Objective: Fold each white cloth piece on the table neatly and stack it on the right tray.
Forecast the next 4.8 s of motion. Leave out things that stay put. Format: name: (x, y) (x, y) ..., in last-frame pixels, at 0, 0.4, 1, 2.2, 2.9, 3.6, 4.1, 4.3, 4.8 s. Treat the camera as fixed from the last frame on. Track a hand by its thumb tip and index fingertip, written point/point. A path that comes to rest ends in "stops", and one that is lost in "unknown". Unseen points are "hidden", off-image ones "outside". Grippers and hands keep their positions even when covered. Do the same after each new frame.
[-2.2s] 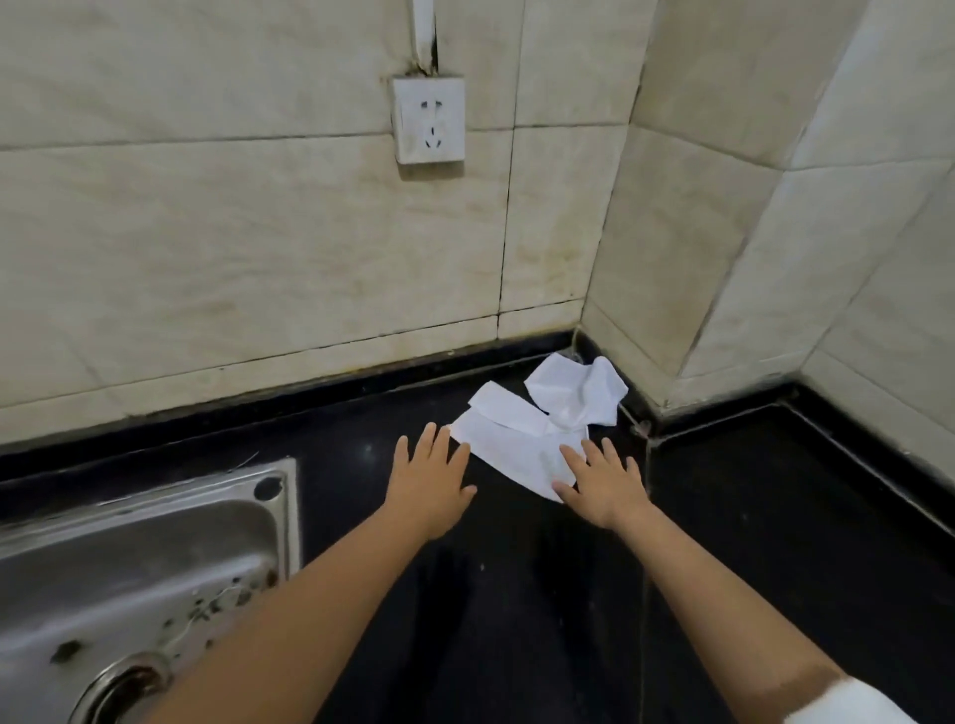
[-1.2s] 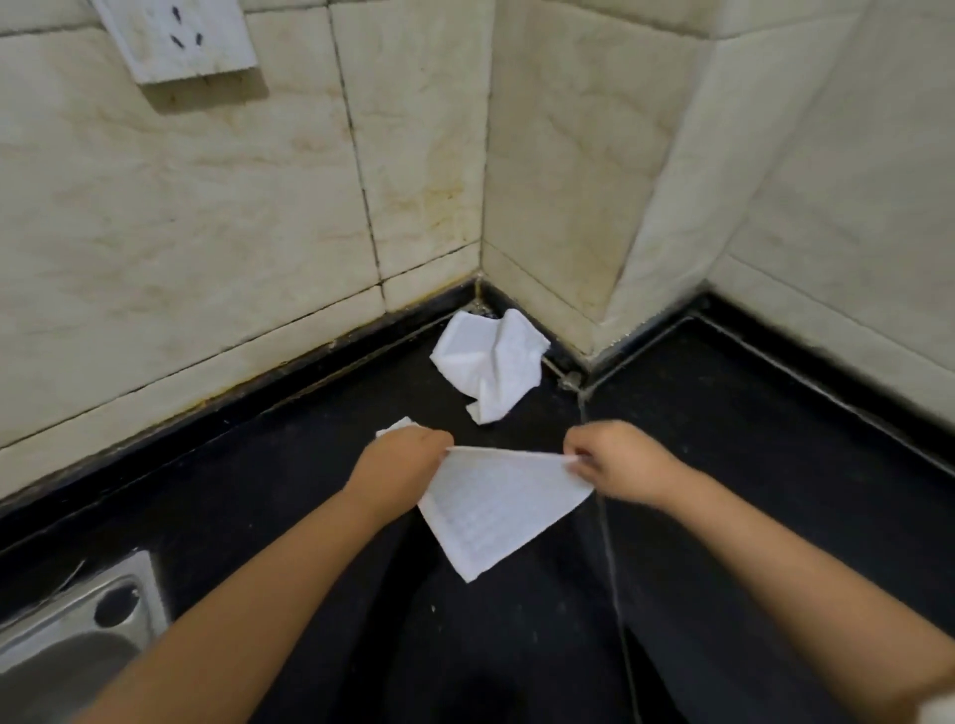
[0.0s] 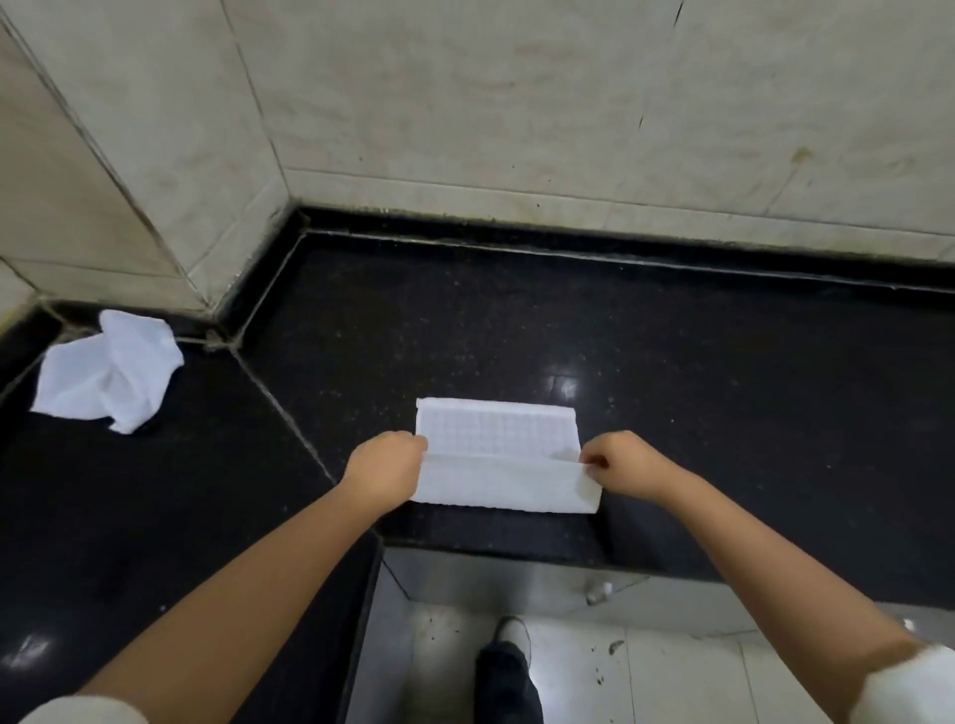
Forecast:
white cloth: (501, 455) (496, 436) (502, 419) (528, 397) (502, 390) (478, 386) (485, 391) stops
left hand: (406, 453)/(409, 466) (415, 391)/(416, 397) (430, 378)/(426, 380) (527, 399)/(504, 364) (469, 392)/(450, 361) (418, 410)/(400, 385) (399, 421)/(383, 397) (411, 421)/(399, 397) (481, 468)/(463, 445)
right hand: (598, 465)/(591, 475) (574, 403)/(565, 409) (573, 394)/(569, 395) (602, 415)/(604, 420) (542, 379)/(539, 382) (506, 366)/(500, 376) (451, 416)/(458, 410) (466, 436)/(453, 404) (523, 429)/(512, 432)

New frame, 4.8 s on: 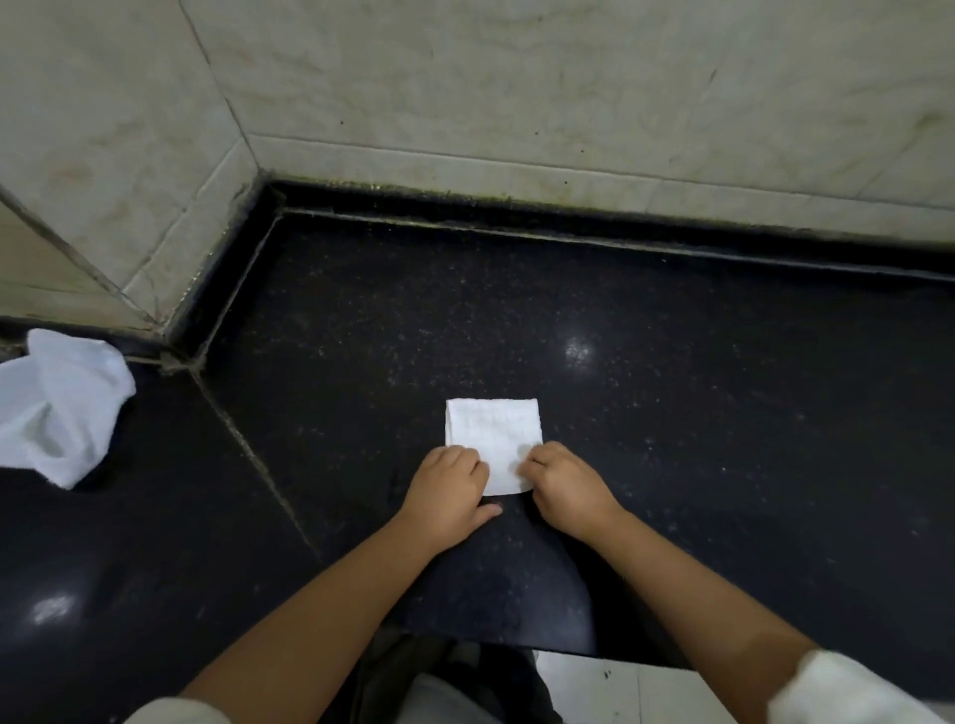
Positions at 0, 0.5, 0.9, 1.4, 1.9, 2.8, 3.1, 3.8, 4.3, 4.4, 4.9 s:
white cloth: (494, 440) (764, 510) outside outside outside outside outside hidden hidden hidden hidden
left hand: (493, 531)/(472, 499) (742, 489)/(731, 473) outside outside outside outside outside unknown
right hand: (544, 484)/(531, 484) (794, 536)/(791, 504) outside outside outside outside outside unknown

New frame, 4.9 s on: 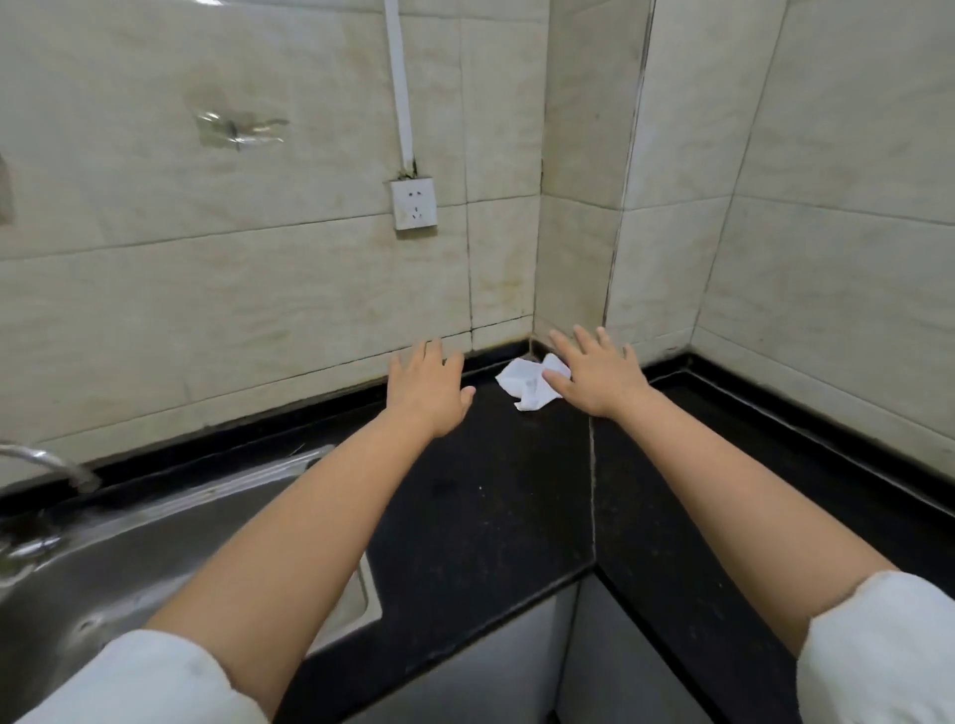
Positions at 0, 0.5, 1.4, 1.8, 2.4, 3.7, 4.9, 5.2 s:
white cloth: (530, 382) (539, 386) (532, 453) (586, 460) (751, 590) (772, 598) (777, 656) (747, 618)
left hand: (469, 382)/(453, 354) (504, 389)/(497, 368) (538, 446)/(537, 459) (567, 387)/(558, 401) (652, 529)/(650, 539) (720, 488)/(717, 490) (782, 601)/(787, 565) (743, 542)/(742, 510)
right hand: (546, 368)/(550, 328) (548, 371)/(561, 371) (565, 438)/(555, 449) (658, 438)/(656, 432) (821, 666)/(811, 672) (916, 597)/(901, 594) (894, 700)/(885, 708) (813, 573)/(813, 573)

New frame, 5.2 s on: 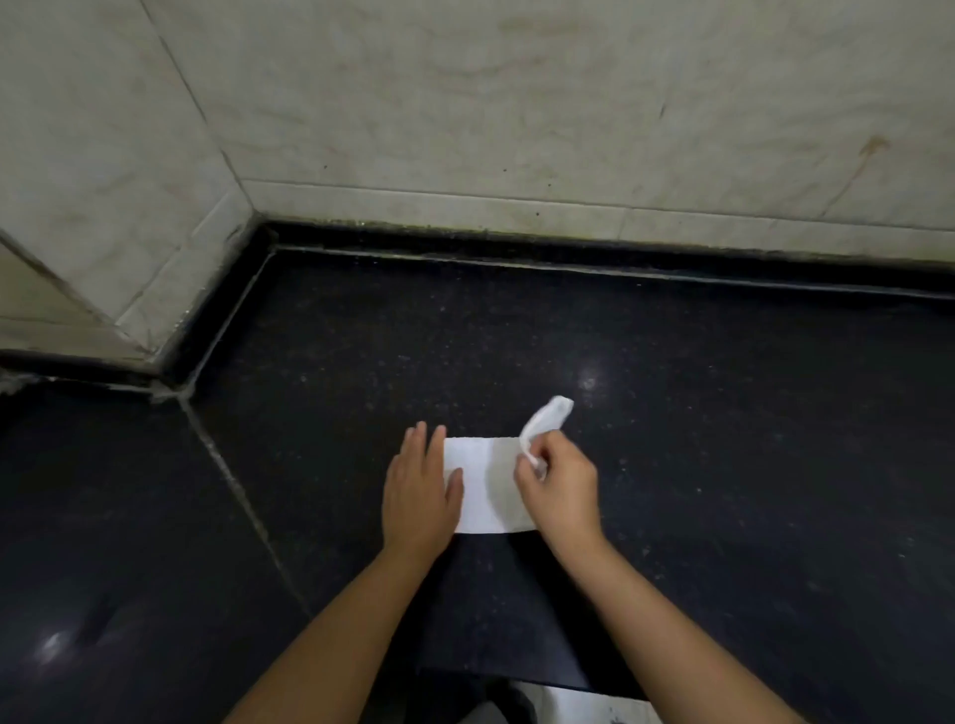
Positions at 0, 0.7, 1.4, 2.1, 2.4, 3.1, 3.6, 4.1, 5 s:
white cloth: (489, 482) (472, 481) (481, 492) (485, 490) (714, 517) outside hidden outside outside
left hand: (455, 461)/(433, 419) (375, 537)/(368, 518) (453, 483)/(446, 439) (454, 438)/(459, 436) (710, 471)/(701, 465) outside unknown
right hand: (528, 457)/(532, 466) (455, 565)/(435, 547) (506, 428)/(491, 420) (538, 455)/(534, 458) (753, 541)/(764, 546) unknown

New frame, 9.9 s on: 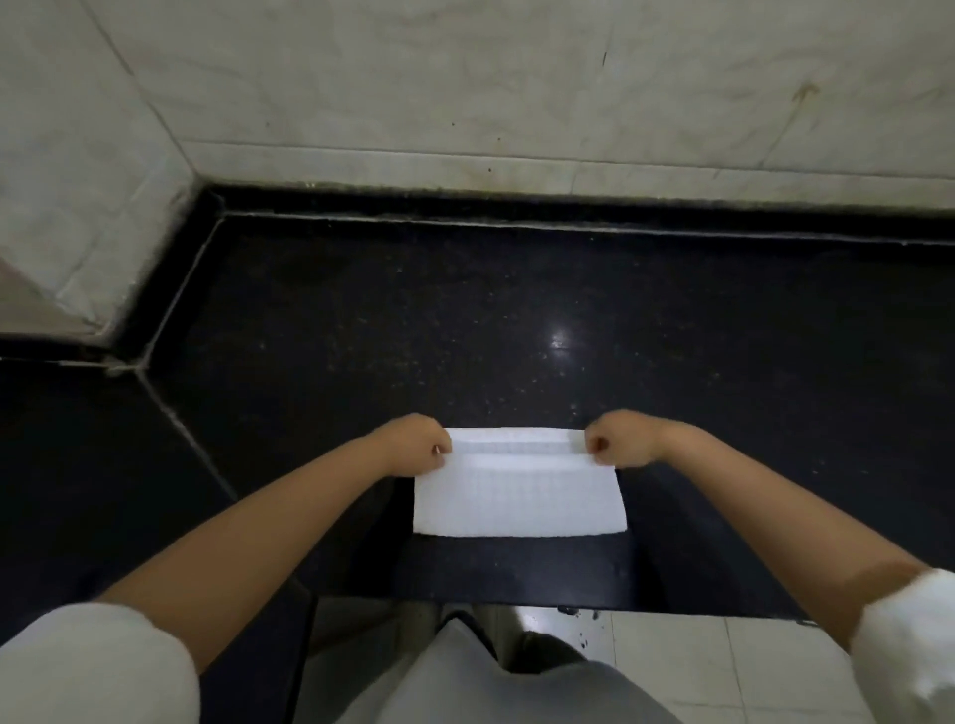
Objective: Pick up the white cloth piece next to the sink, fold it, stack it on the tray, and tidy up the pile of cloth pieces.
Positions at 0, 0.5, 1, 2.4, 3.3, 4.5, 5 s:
white cloth: (518, 484) (519, 475) (520, 454) (530, 435) (476, 428) (661, 491) outside
left hand: (442, 453)/(444, 458) (443, 414)/(442, 416) (443, 407)/(444, 409) (492, 416)/(476, 374) (403, 446)/(404, 427) (631, 540)/(619, 514) outside
right hand: (601, 454)/(603, 464) (600, 428)/(594, 424) (606, 425)/(608, 419) (593, 412)/(598, 413) (506, 420)/(497, 416) (702, 501)/(685, 496) outside

